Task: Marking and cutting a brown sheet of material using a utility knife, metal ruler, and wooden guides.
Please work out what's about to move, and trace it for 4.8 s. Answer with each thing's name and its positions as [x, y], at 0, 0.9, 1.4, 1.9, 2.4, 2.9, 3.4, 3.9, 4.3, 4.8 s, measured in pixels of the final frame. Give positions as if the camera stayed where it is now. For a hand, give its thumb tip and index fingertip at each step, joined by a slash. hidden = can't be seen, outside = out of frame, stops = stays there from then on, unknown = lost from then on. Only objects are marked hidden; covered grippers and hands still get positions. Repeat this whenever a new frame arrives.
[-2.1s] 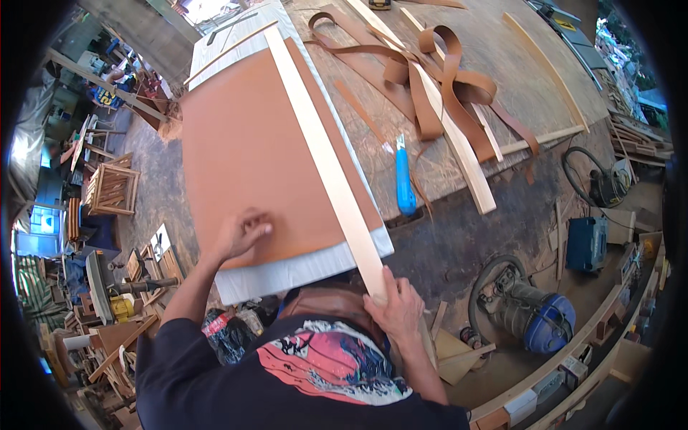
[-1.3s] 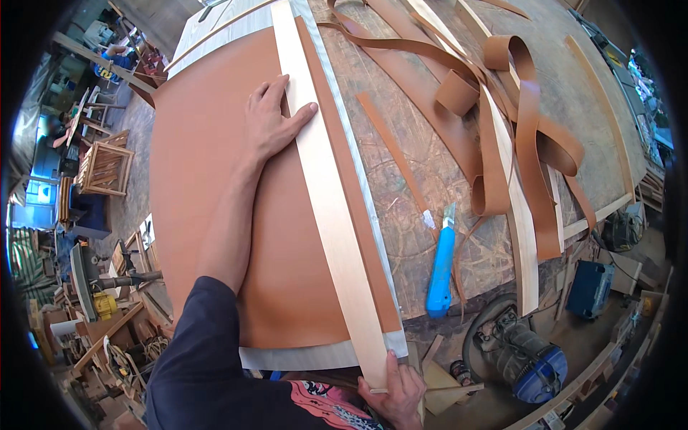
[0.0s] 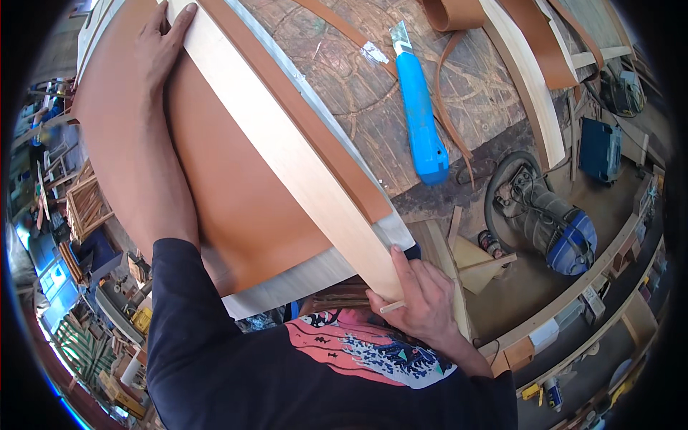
wide pale wooden straightedge: [277, 145] [260, 109] [246, 99] [246, 98] [243, 95] [244, 93] [240, 86] [240, 85] [243, 86] [243, 94]
left hand: [189, 9]/[165, 6] [199, 16]/[168, 6] [206, 46]/[170, 6] [208, 47]/[169, 8] stops

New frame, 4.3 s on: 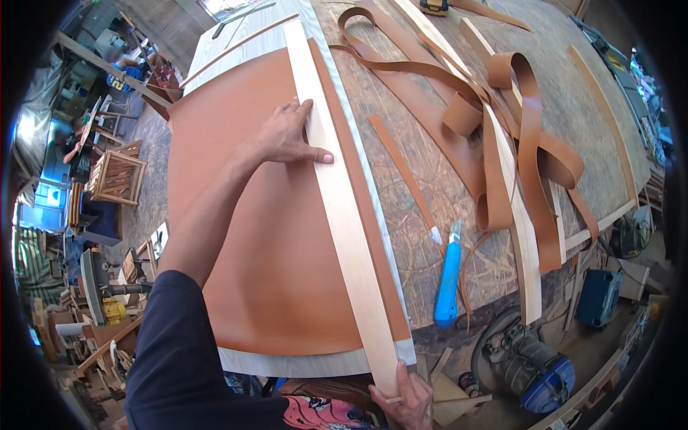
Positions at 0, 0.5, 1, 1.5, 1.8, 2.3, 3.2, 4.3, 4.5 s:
wide pale wooden straightedge: [343, 215] [341, 221] [349, 263] [349, 264] [350, 253] [355, 247] [358, 246] [341, 179] [340, 179]
blue utility knife: [449, 278] [449, 278] [449, 278] [449, 278] [449, 278] [449, 278] [452, 268] [314, 41] [312, 42]
left hand: [328, 165]/[303, 104] [327, 166]/[301, 104] [315, 143]/[298, 91] [312, 141]/[298, 93] [322, 144]/[310, 101] [332, 196]/[314, 116] [327, 200]/[317, 119] [335, 212]/[324, 126] [334, 213]/[323, 128]
right hand: [374, 386]/[403, 360] [372, 388]/[401, 362] [375, 385]/[400, 357] [373, 389]/[399, 359] [374, 386]/[401, 357] [374, 385]/[403, 357] [437, 297]/[464, 275] [321, 49]/[324, 47] [322, 52]/[322, 49]

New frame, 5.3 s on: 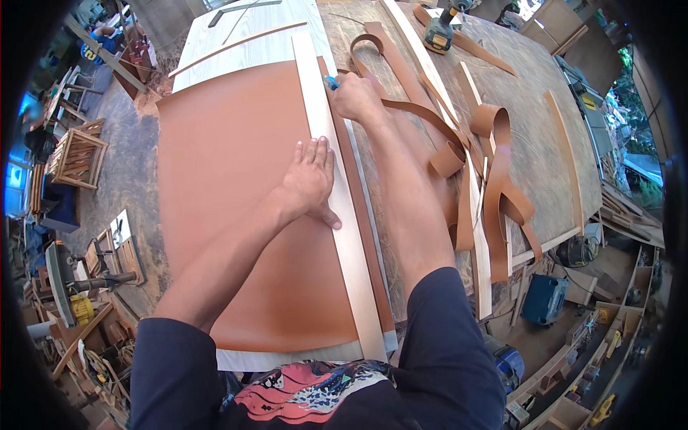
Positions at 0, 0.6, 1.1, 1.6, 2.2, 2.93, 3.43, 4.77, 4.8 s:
wide pale wooden straightedge: [342, 204] [347, 227] [347, 243] [348, 260] [350, 279] [349, 286] [347, 290] [345, 266] [344, 266]
blue utility knife: [332, 83] [344, 125] [352, 164] [361, 215] [374, 274] [383, 324] [385, 340] [424, 239] [424, 239]
left hand: [333, 226]/[327, 149] [332, 225]/[326, 146] [329, 225]/[323, 144] [326, 218]/[321, 141] [323, 210]/[318, 147] [321, 210]/[314, 148] [317, 208]/[316, 148] [323, 212]/[319, 136] [322, 213]/[319, 137]
right hand: [341, 96]/[338, 91] [346, 134]/[350, 137] [364, 184]/[361, 173] [376, 243]/[375, 225] [387, 308]/[387, 283] [395, 359]/[397, 332] [395, 374]/[398, 351] [392, 329]/[385, 315] [393, 329]/[386, 316]

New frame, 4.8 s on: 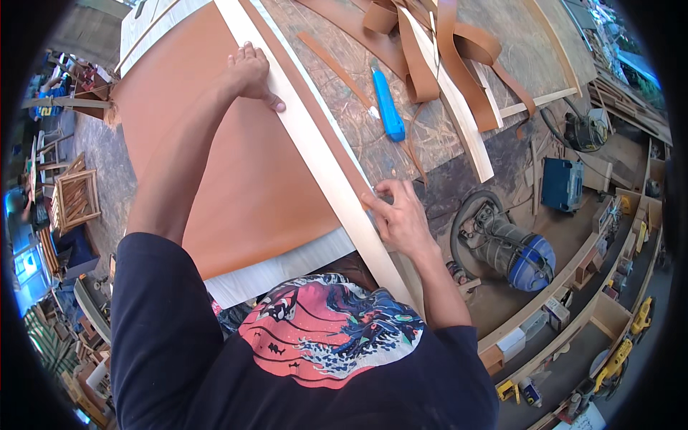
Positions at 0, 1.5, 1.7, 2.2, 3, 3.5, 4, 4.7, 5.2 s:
wide pale wooden straightedge: [318, 159] hidden [309, 134] hidden hidden hidden [295, 111] [289, 106] [297, 105]
blue utility knife: [387, 104] [387, 104] [387, 97] [328, 36] outside outside outside outside outside
narrow brown offcut strip: [313, 105] [324, 43] outside outside outside outside outside outside outside
right hand: [381, 209]/[367, 194] [411, 148]/[405, 133] [391, 131]/[396, 115] [334, 64]/[340, 35] outside [248, 2]/outside outside [241, 0]/outside outside

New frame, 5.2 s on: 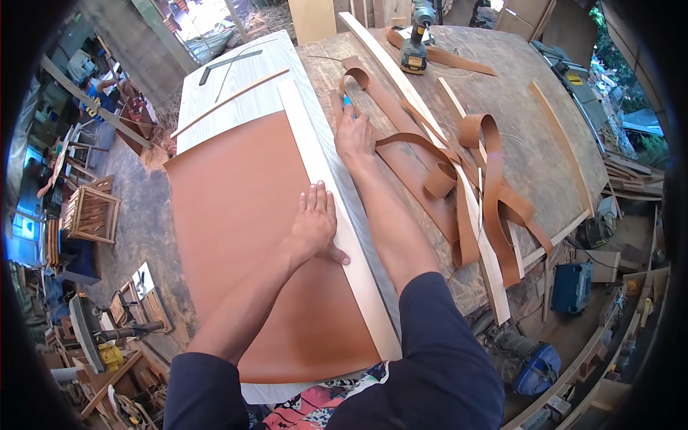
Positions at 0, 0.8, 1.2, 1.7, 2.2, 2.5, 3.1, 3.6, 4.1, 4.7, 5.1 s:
wide pale wooden straightedge: [348, 242] [356, 270] [374, 277] [393, 232] [411, 228] [426, 267] stops
blue utility knife: [347, 102] [392, 281] stops
large brown sheet: [263, 231] [263, 231] [269, 249] [274, 257] [250, 271] [273, 249] [263, 238] [273, 242] [275, 227] [288, 264] [273, 270]
narrow brown offcut strip: [337, 105] [382, 221] [382, 221] hidden hidden hidden hidden hidden hidden hidden hidden
metal try square with black handle: [222, 62] [222, 62] [222, 62] [222, 62] [222, 62] [222, 62] [222, 62] [222, 62] [218, 58] [249, 76] [175, 32]
left hand: [344, 264]/[326, 193] [321, 312]/[301, 275] [296, 378]/[282, 362] [294, 391]/[284, 372] [261, 409]/[263, 390] outside [57, 324]/[71, 333] [125, 173]/[133, 169] [224, 82]/[222, 85] [216, 59]/[219, 62] [156, 52]/[160, 49]
right hand: [346, 126]/[349, 113] [361, 307]/[377, 283] [373, 301]/[392, 280] [388, 254]/[409, 239] [398, 257]/[414, 250] [310, 324]/[321, 312] [280, 352]/[300, 347] [277, 346]/[301, 347] [284, 360]/[299, 367] [286, 365]/[301, 378] [267, 354]/[286, 370]

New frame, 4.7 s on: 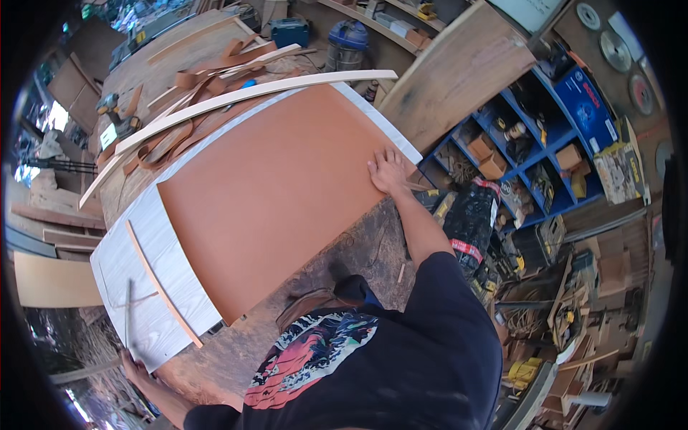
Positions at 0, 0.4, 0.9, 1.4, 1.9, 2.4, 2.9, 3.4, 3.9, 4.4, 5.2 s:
large brown sheet: [274, 188] [283, 184] [309, 163] [278, 184] [280, 185] [278, 189] [277, 189] [300, 166] [275, 171] stops
metal try square with black handle: [128, 317] [88, 394] [224, 265] [144, 299] [158, 282] [154, 283] [152, 280] [170, 250] [359, 158] [349, 158] [362, 158]
left hand: [117, 360]/[121, 359] [117, 424]/[113, 419] [262, 268]/[259, 265] [174, 287]/[166, 301] [182, 281]/[180, 296] [178, 279]/[177, 298] [177, 279]/[176, 296] [213, 253]/[202, 256] [372, 200]/[361, 191] [361, 202]/[351, 189] [352, 175]/[338, 153]
right hand: [363, 164]/[370, 152] [358, 175]/[364, 157] [389, 193]/[375, 173] [389, 194]/[374, 175] [394, 191]/[380, 174] [388, 191]/[373, 172] [386, 193]/[373, 175] [395, 191]/[386, 167] [378, 196]/[370, 168] [370, 199]/[369, 192] [378, 190]/[376, 201]

